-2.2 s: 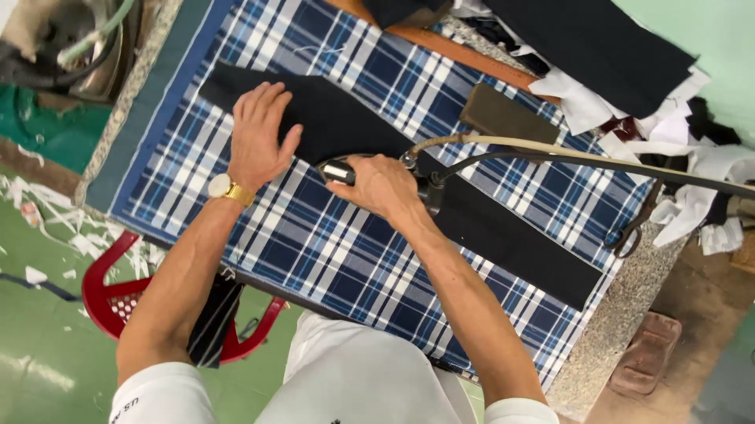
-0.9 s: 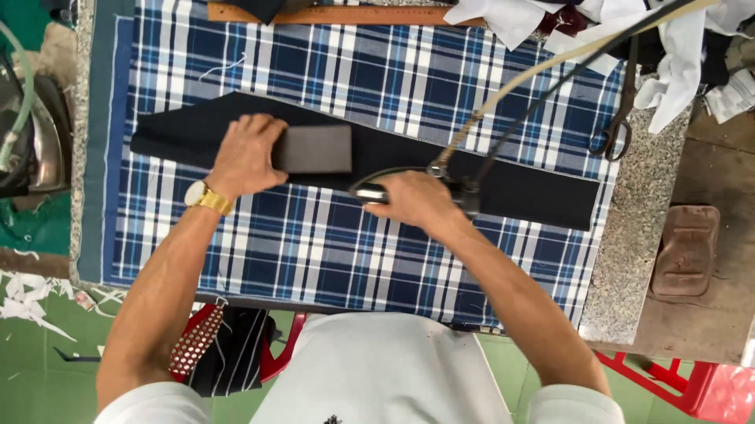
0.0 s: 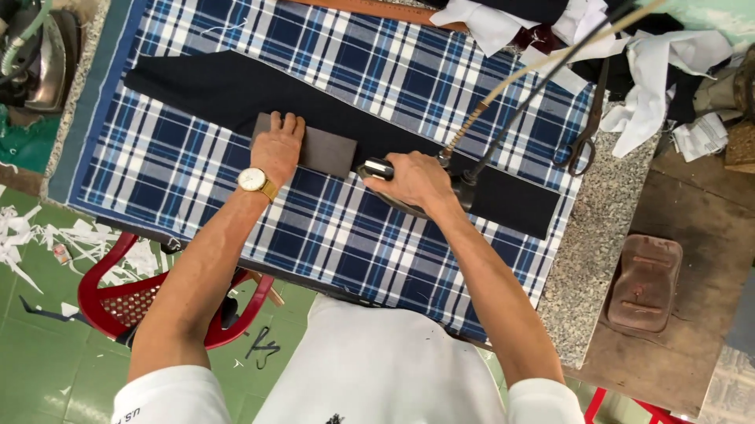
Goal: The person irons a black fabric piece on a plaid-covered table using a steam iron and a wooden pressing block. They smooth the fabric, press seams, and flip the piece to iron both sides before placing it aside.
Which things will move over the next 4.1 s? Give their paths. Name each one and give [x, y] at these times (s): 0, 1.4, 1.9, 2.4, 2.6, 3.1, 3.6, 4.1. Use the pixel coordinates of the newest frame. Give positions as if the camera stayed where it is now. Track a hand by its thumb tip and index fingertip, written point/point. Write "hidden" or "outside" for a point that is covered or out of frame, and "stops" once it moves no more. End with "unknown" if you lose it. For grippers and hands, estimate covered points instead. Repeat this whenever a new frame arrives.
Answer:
steam iron: [415, 188] [663, 294] [663, 294] [665, 296] [664, 295] [659, 294] [658, 301] [658, 304]
wooden pressing block: [307, 146] [318, 148] [317, 147] [314, 146] [314, 147] [316, 147] [321, 155] [317, 155]
left hand: [286, 146]/[298, 121] [281, 161]/[294, 117] [280, 165]/[292, 116] [275, 164]/[289, 115] [276, 163]/[289, 116] [278, 163]/[293, 116] [285, 147]/[298, 126] [288, 148]/[302, 121]
right hand: [367, 183]/[389, 175] [670, 258]/[684, 281] [691, 264]/[692, 287] [693, 263]/[695, 284] [689, 262]/[694, 285] [687, 262]/[694, 287] [684, 266]/[695, 287] [685, 265]/[685, 303]

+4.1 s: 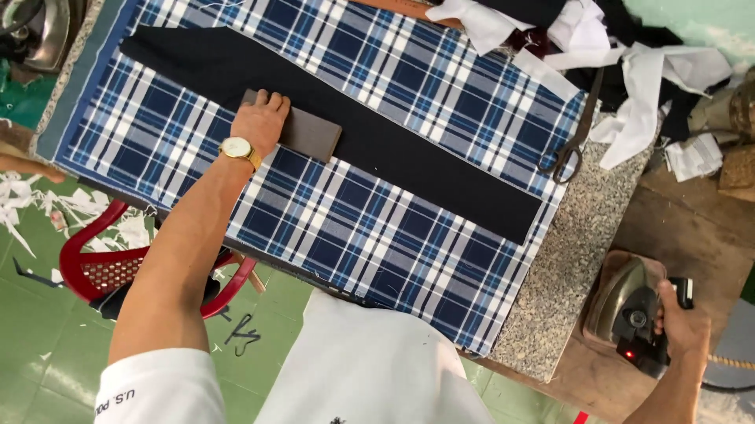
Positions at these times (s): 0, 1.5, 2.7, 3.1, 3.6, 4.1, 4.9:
steam iron: [632, 318] [634, 317] [634, 315] [634, 316] [634, 315] [634, 316] [629, 340]
right hand: [663, 280]/[659, 319] [662, 281]/[661, 314] [664, 279]/[658, 314] [663, 279]/[658, 312] [664, 280]/[658, 314] [664, 281]/[661, 313] [654, 303]/[659, 336]

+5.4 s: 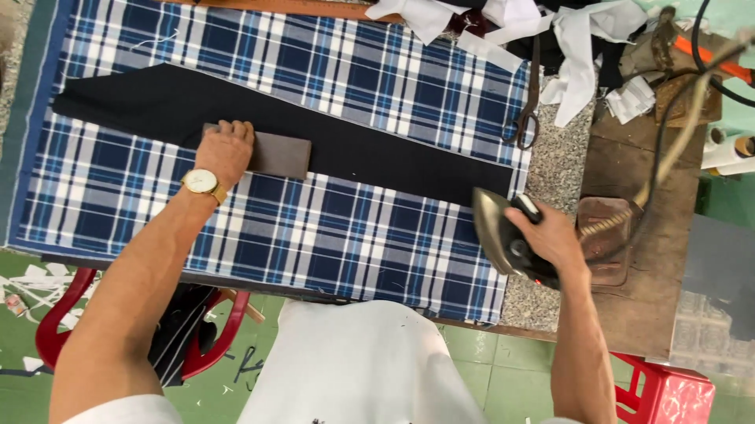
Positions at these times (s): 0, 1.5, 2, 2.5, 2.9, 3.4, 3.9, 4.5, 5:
steam iron: [513, 239] [433, 198] [492, 218] [507, 222] [538, 236] [584, 279] [558, 289] [414, 190] [251, 104]
wooden pressing block: [260, 152] [257, 150] [380, 180] [386, 181] [396, 183] [478, 206] [452, 199] [240, 163] [232, 158]
left hand: [238, 146]/[247, 125] [239, 175]/[246, 130] [360, 197]/[376, 159] [367, 199]/[382, 158] [378, 203]/[392, 163] [456, 221]/[472, 185] [430, 210]/[443, 181] [221, 179]/[223, 141] [212, 162]/[218, 139]
right hand: [506, 211]/[522, 221] [391, 198]/[406, 195] [457, 211]/[469, 210] [468, 213]/[480, 212] [502, 223]/[514, 228] [558, 254]/[580, 271] [545, 255]/[559, 267] [383, 171]/[411, 174] [206, 110]/[240, 102]

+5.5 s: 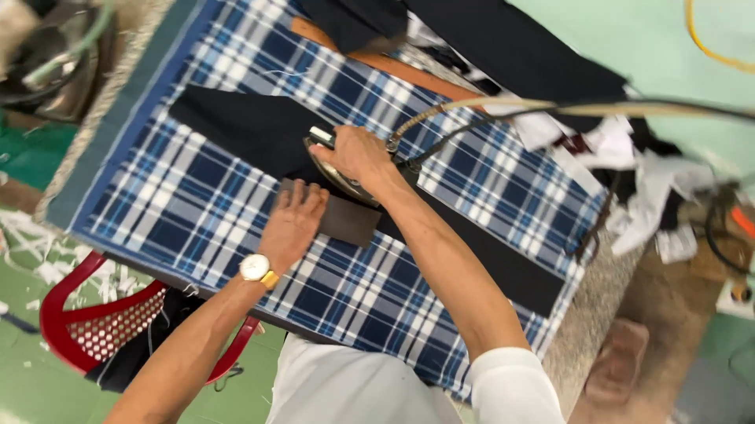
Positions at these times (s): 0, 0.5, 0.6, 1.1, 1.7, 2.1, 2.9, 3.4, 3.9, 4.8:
steam iron: [354, 168] [513, 258] [550, 278] [548, 313] [479, 284] [553, 313] [589, 337] [629, 379] [635, 383] [648, 398]
wooden pressing block: [332, 214] [320, 210] [317, 209] [315, 206] [317, 207] [313, 206] [441, 241] [551, 298] [504, 246] [506, 178]
left hand: [311, 213]/[325, 193] [306, 232]/[324, 194] [305, 231]/[325, 193] [304, 231]/[322, 193] [307, 235]/[328, 196] [308, 235]/[324, 194] [456, 281]/[455, 240] [559, 332]/[568, 295] [521, 267]/[536, 248] [374, 272]/[376, 270]
right hand: [314, 148]/[340, 135] [493, 238]/[509, 231] [532, 255]/[545, 258] [535, 291]/[544, 293] [452, 264]/[464, 266] [557, 287]/[561, 294] [603, 309]/[610, 313] [646, 355]/[646, 369] [667, 362]/[665, 375] [551, 296]/[563, 280]

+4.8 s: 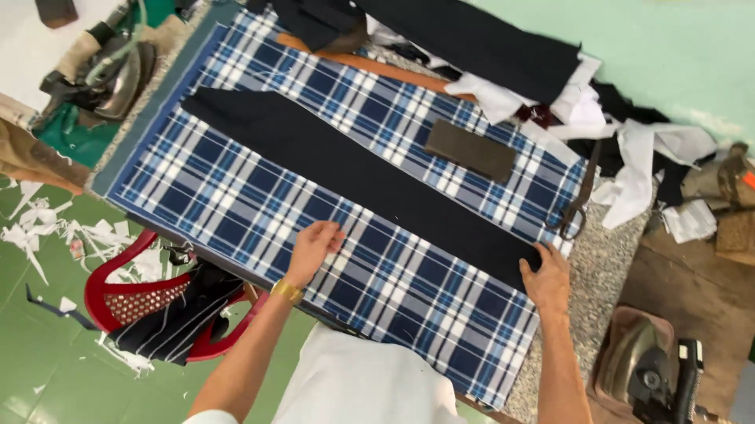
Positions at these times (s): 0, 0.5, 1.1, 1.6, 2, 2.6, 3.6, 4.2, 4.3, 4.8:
folded black fabric piece: [360, 177] [358, 177] [377, 187] [376, 206] [374, 203] [406, 160] [432, 63] stops
left hand: [336, 228]/[341, 229] [311, 217]/[322, 219] [304, 194]/[320, 199] [248, 158]/[241, 161] [262, 141]/[250, 157] [241, 33]/[238, 41] [135, 301]/[140, 296] [145, 357]/[139, 354] [150, 342]/[138, 338] [144, 328]/[146, 331]
right hand: [524, 261]/[536, 246] [515, 267]/[529, 270] [564, 292]/[568, 291] [545, 325]/[563, 324] [533, 320]/[554, 327] [597, 225]/[597, 224] [223, 253]/[211, 231] [160, 341]/[151, 326] [149, 349]/[140, 334] [146, 342]/[154, 334]

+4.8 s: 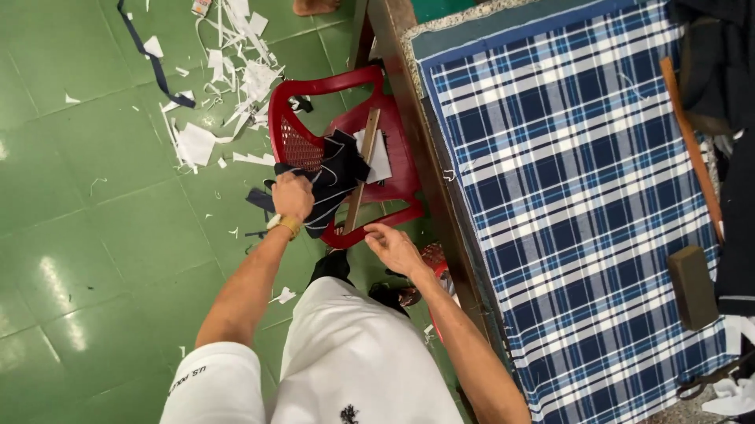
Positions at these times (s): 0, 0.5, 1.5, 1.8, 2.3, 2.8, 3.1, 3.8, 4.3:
black fabric piece with chalk writing: [324, 183] [308, 177] [335, 206] [383, 240] [742, 379] [706, 374] outside [601, 240] [572, 239]
left hand: [306, 187]/[304, 190] [275, 145]/[278, 145] [317, 197]/[319, 198] [420, 218]/[421, 219] [576, 257]/[599, 261] [614, 200]/[629, 198] [734, 112]/outside [552, 153]/[558, 147] [553, 183]/[558, 168]
right hand: [368, 238]/[365, 229] [365, 240]/[362, 233] [357, 238]/[358, 210] [386, 236]/[386, 233] outside outside outside outside [626, 376]/[640, 371]

